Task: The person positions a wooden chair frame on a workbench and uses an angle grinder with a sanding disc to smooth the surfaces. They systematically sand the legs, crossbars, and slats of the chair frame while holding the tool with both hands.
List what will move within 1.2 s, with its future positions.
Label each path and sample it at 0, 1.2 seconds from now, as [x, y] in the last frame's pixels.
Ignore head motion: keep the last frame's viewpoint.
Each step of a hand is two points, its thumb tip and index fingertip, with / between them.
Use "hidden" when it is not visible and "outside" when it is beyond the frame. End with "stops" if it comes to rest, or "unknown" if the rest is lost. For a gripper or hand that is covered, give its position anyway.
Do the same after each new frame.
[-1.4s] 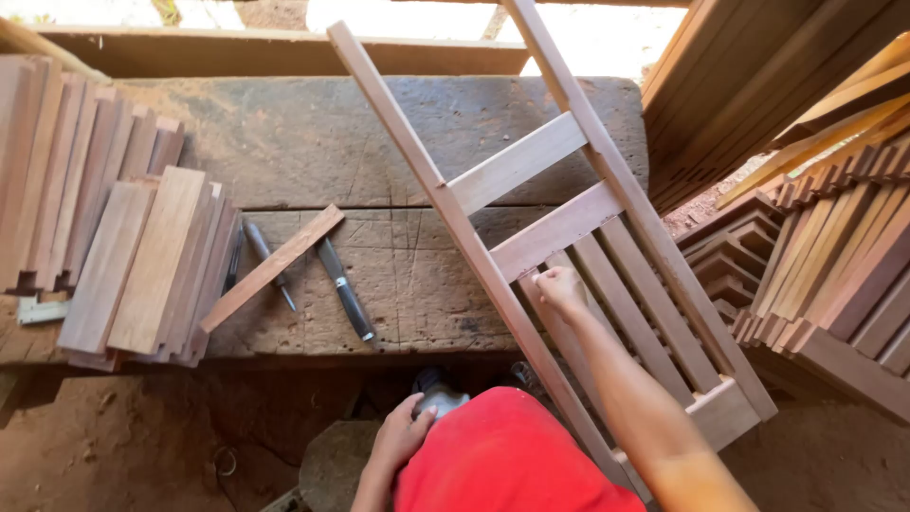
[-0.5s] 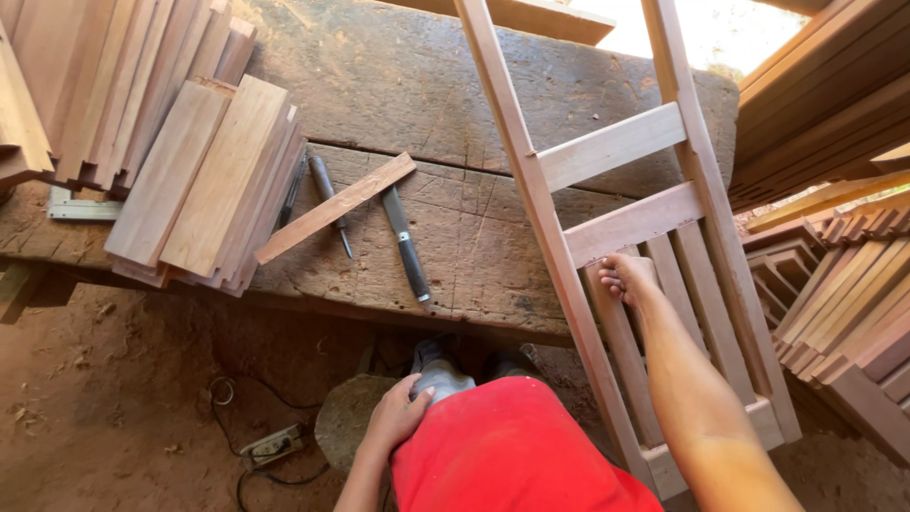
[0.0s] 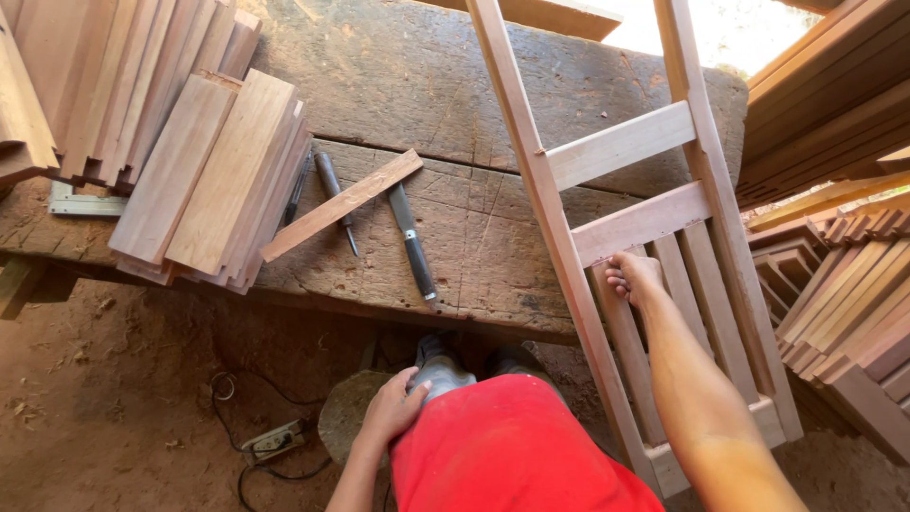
left hand: [425, 387]/[413, 372] [426, 362]/[416, 343]
right hand: [614, 259]/[610, 266] [606, 302]/[601, 298]

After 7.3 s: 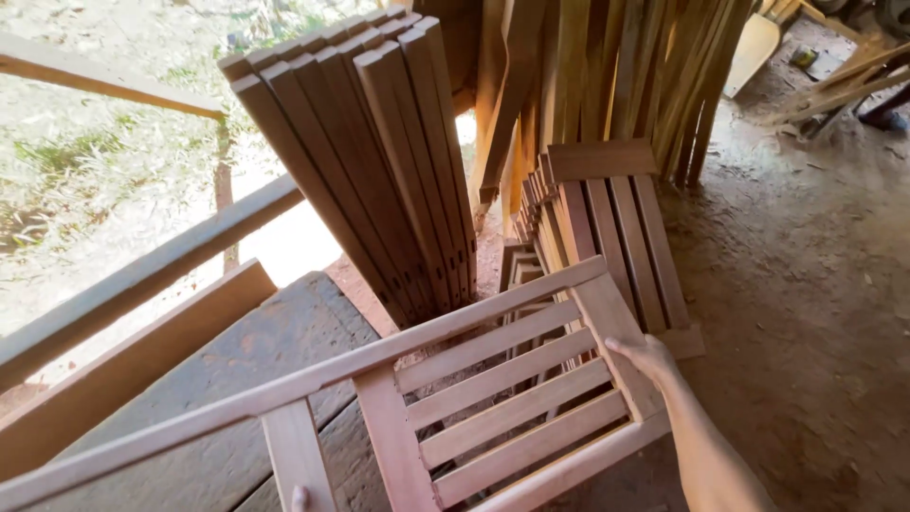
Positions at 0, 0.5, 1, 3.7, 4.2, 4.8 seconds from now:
wooden slatted chair frame: [394, 434] [398, 432] [373, 446] outside stops
right hand: [607, 341]/[629, 343] [598, 330]/[618, 331] [637, 345]/[661, 329] unknown

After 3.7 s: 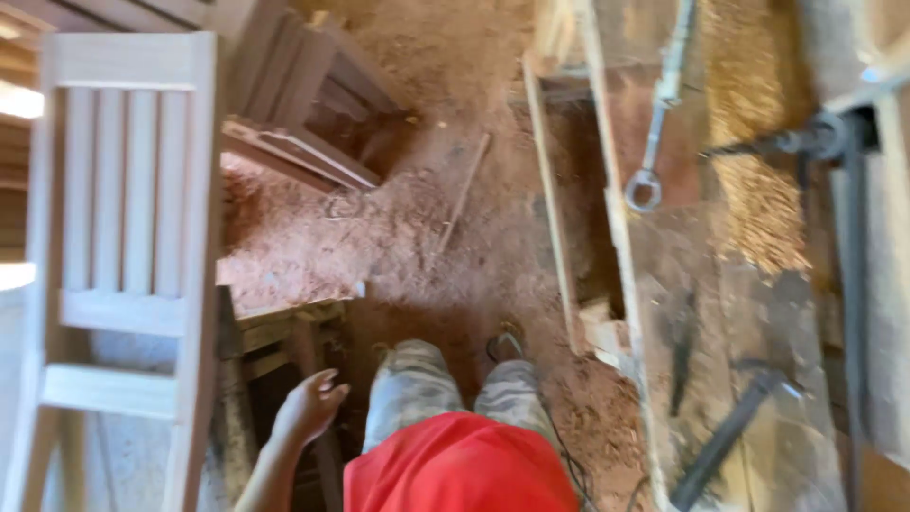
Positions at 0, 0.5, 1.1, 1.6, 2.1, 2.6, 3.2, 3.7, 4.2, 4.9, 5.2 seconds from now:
teal angle grinder with sanding disc: hidden hidden [425, 445] [342, 395] [348, 377] [375, 405] [372, 417] [345, 466] [346, 468] [375, 399] [371, 413]
left hand: [343, 393]/[332, 376] [471, 457]/[468, 417] outside [419, 483]/[414, 461] [419, 457]/[402, 414] [368, 419]/[393, 409] [371, 415]/[399, 403] [350, 466]/[371, 446] [349, 474]/[372, 454] [363, 410]/[393, 397] [351, 431]/[387, 418]

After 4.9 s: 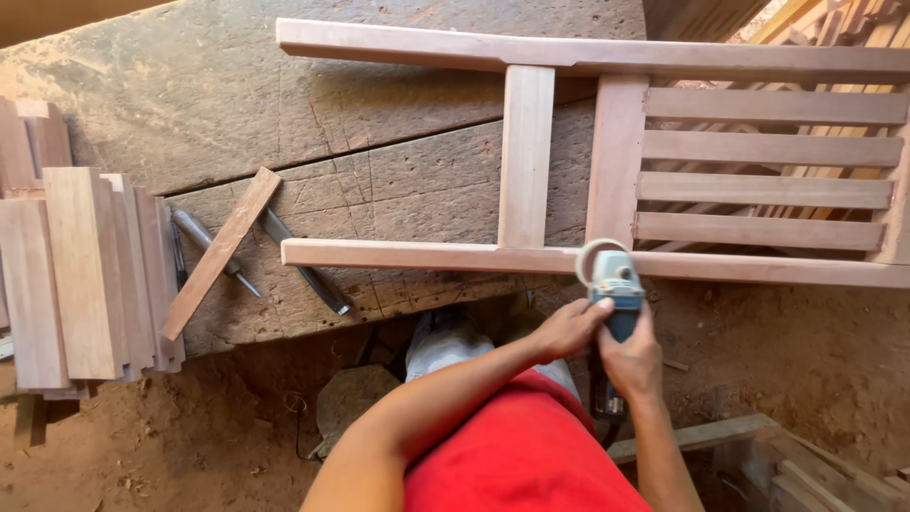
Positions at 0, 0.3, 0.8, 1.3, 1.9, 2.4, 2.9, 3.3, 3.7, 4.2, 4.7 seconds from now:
teal angle grinder with sanding disc: [617, 309] [616, 316] [549, 299] [496, 292] [570, 292] [639, 306] [582, 292] [554, 285] [485, 284] [588, 291] [661, 295]
left hand: [614, 304]/[605, 317] [615, 310]/[599, 326] [540, 297]/[542, 310] [483, 298]/[495, 308] [561, 290]/[563, 309] [644, 301]/[616, 319] [574, 292]/[566, 314] [541, 285]/[542, 301] [471, 285]/[481, 303] [575, 291]/[573, 307] [655, 293]/[638, 309]
right hand: [595, 326]/[630, 296] [591, 330]/[628, 298] [532, 317]/[561, 275] [483, 323]/[505, 270] [555, 309]/[586, 270] [615, 316]/[653, 292] [565, 302]/[597, 269] [538, 301]/[569, 263] [475, 309]/[496, 258] [577, 307]/[606, 267] [643, 309]/[676, 278]

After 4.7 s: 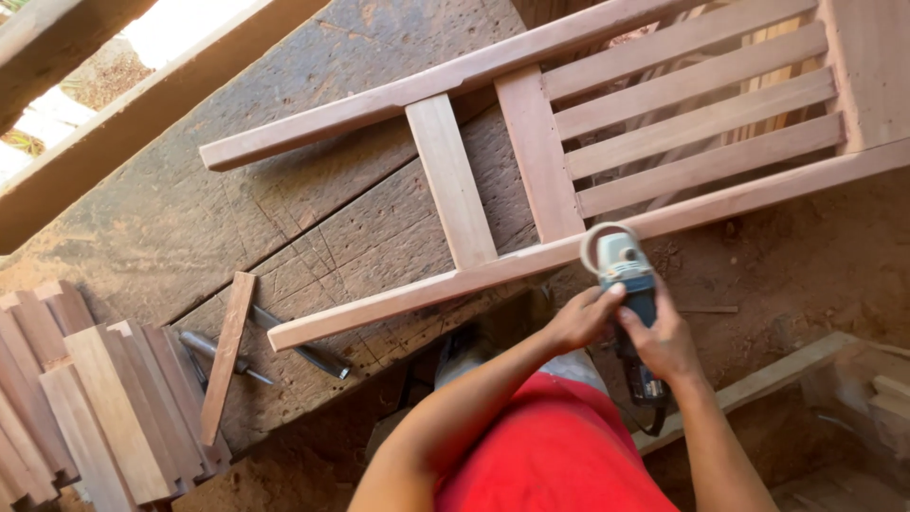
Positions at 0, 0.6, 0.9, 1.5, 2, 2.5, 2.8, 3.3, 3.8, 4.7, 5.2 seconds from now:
teal angle grinder with sanding disc: [631, 289] [560, 303] [521, 311] [489, 328] [569, 315] [611, 319] [555, 322] [502, 342] [405, 364] [561, 309] [590, 313]
left hand: [624, 290]/[619, 305] [553, 307]/[555, 324] [511, 318]/[522, 327] [481, 339]/[496, 342] [565, 318]/[571, 338] [604, 320]/[602, 335] [550, 328]/[555, 346] [498, 350]/[509, 359] [394, 374]/[417, 369] [548, 313]/[556, 331] [586, 317]/[582, 325]
right hand: [614, 311]/[641, 267] [544, 321]/[568, 276] [506, 336]/[524, 285] [482, 355]/[493, 302] [550, 334]/[571, 285] [594, 333]/[617, 295] [534, 344]/[559, 295] [482, 366]/[503, 311] [401, 398]/[405, 336] [547, 335]/[571, 283] [571, 328]/[600, 286]

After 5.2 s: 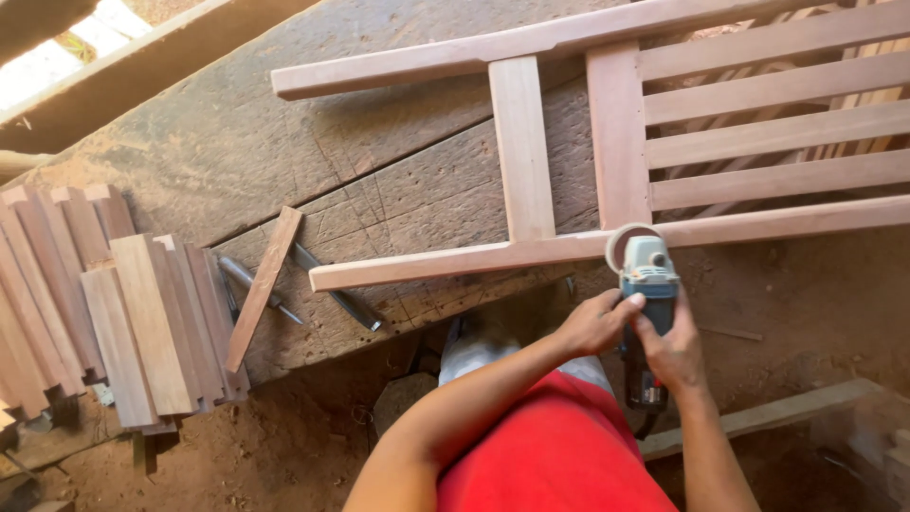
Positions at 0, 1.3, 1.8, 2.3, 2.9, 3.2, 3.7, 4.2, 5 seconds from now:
teal angle grinder with sanding disc: [648, 296] [551, 303] [663, 295] [615, 301] [538, 308] [576, 305] [670, 315] [588, 311] [601, 308]
left hand: [646, 298]/[635, 308] [540, 312]/[552, 309] [655, 300]/[654, 311] [607, 307]/[608, 321] [527, 317]/[539, 317] [564, 314]/[574, 322] [662, 318]/[650, 331] [578, 316]/[586, 328] [589, 313]/[595, 328]
right hand: [627, 307]/[663, 270] [540, 333]/[564, 279] [643, 320]/[679, 274] [597, 325]/[629, 278] [527, 335]/[548, 281] [560, 332]/[588, 280] [647, 330]/[683, 298] [568, 334]/[598, 283] [575, 328]/[608, 280]

